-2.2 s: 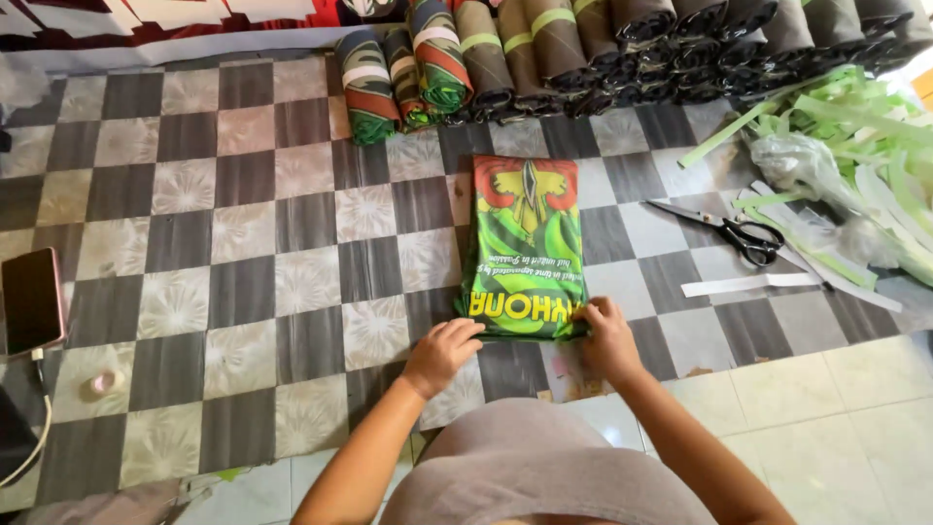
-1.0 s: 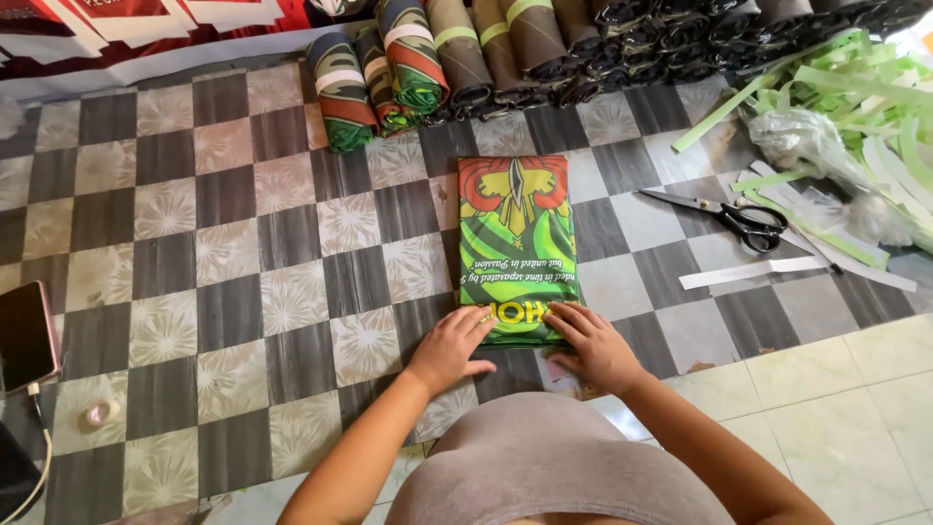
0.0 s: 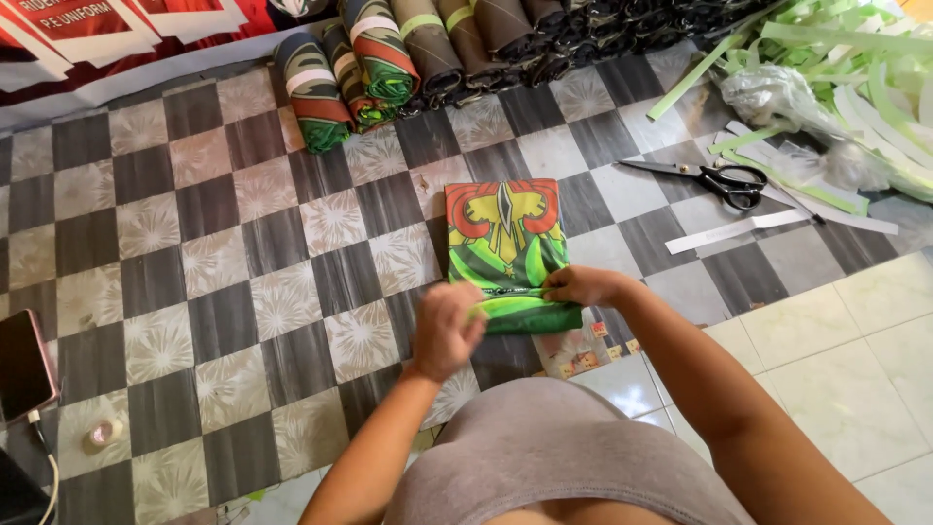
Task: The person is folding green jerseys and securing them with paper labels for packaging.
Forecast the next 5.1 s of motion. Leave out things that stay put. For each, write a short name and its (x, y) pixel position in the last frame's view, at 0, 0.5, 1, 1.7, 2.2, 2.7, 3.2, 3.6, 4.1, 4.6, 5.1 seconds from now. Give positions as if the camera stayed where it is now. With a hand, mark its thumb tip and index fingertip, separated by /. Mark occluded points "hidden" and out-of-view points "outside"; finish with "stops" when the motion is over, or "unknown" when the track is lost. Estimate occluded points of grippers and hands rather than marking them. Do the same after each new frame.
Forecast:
green printed jersey: (509, 257) (507, 247) (507, 269) (504, 260) (506, 287) (507, 271) (499, 284) (503, 280) (510, 301) (516, 306) (528, 308)
white paper label strip: (736, 229) (736, 229) (736, 229) (736, 229) (736, 229) (736, 229) (736, 229) (736, 229) (716, 234) (711, 235) (526, 279)
left hand: (481, 305)/(482, 295) (500, 317)/(508, 296) (493, 294)/(483, 289) (502, 322)/(503, 282) (491, 297)/(486, 285) (511, 324)/(502, 273) (514, 289)/(495, 264) (519, 262)/(495, 256) (506, 291)/(487, 283) (504, 299)/(480, 298) (523, 302)/(498, 272)
right hand: (542, 292)/(544, 297) (526, 332)/(521, 296) (532, 293)/(540, 292) (527, 319)/(525, 284) (527, 302)/(532, 287) (507, 307)/(513, 270) (506, 242)/(520, 262) (507, 225)/(518, 238) (755, 222)/(744, 206) (739, 242)/(739, 226) (558, 281)/(567, 302)

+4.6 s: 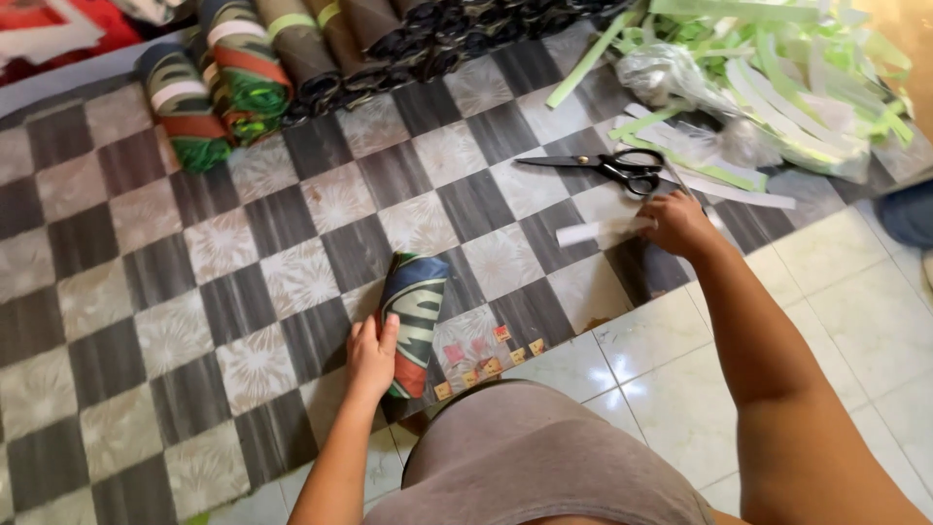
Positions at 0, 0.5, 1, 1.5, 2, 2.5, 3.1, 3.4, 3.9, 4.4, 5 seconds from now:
green printed jersey: (413, 322) (411, 329) (409, 325) (409, 322) (402, 334) (379, 337) (414, 355) (412, 355) (402, 351) (399, 343) (400, 333)
white paper label strip: (609, 229) (389, 304) (398, 326) (413, 322) (405, 333) (378, 345) (391, 309) (390, 309) (404, 325) (405, 337) (413, 345)
left hand: (394, 318)/(378, 316) (401, 324)/(379, 293) (391, 322)/(380, 297) (391, 310)/(379, 318) (395, 324)/(375, 324) (366, 345)/(354, 324) (410, 361)/(416, 343) (401, 356)/(416, 343) (403, 351)/(412, 340) (424, 352)/(391, 314) (415, 373)/(398, 327)
right hand: (636, 234)/(636, 218) (423, 303)/(436, 323) (433, 321)/(440, 342) (443, 333)/(447, 340) (434, 333)/(436, 334) (405, 335)/(408, 328) (415, 321)/(383, 286) (411, 330)/(380, 276) (413, 330)/(382, 297) (431, 353)/(406, 342) (410, 346)/(415, 346)

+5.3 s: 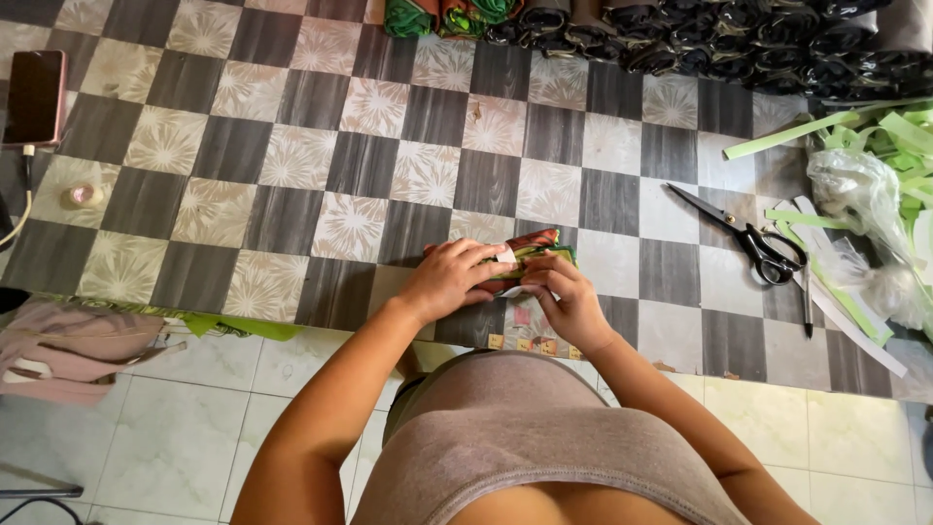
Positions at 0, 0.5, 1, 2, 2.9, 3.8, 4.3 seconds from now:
green printed jersey: (501, 265) (480, 274) (471, 271) (347, 286) (315, 280) (301, 281) (300, 276)
white paper label strip: (509, 271) (494, 279) (488, 281) (359, 283) (332, 281) (303, 284) (307, 285)
left hand: (493, 299)/(508, 265) (486, 304)/(484, 283) (481, 307)/(478, 273) (354, 303)/(359, 277) (328, 301)/(329, 276) (300, 299)/(312, 278) (297, 297)/(316, 267)
right hand: (523, 285)/(523, 283) (498, 267)/(494, 260) (490, 270)/(491, 260) (290, 397)/(282, 393) (169, 367)/(179, 367) (316, 265)/(322, 259) (321, 269)/(335, 257)

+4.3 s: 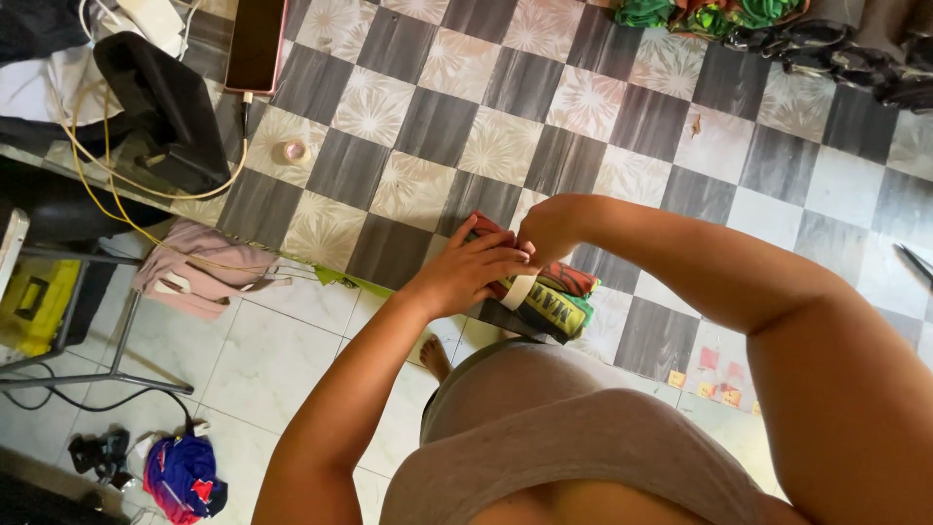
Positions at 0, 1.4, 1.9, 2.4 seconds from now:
green printed jersey: (534, 286) (450, 277) (450, 277) (499, 257)
white paper label strip: (519, 289) (457, 279) (457, 279) (498, 263)
left hand: (495, 294)/(529, 271) (234, 356)/(214, 328) (305, 311)/(296, 284) (454, 281)/(491, 259)
right hand: (532, 273)/(540, 261) (302, 267)/(307, 271) (412, 235)/(405, 237) (518, 246)/(525, 248)

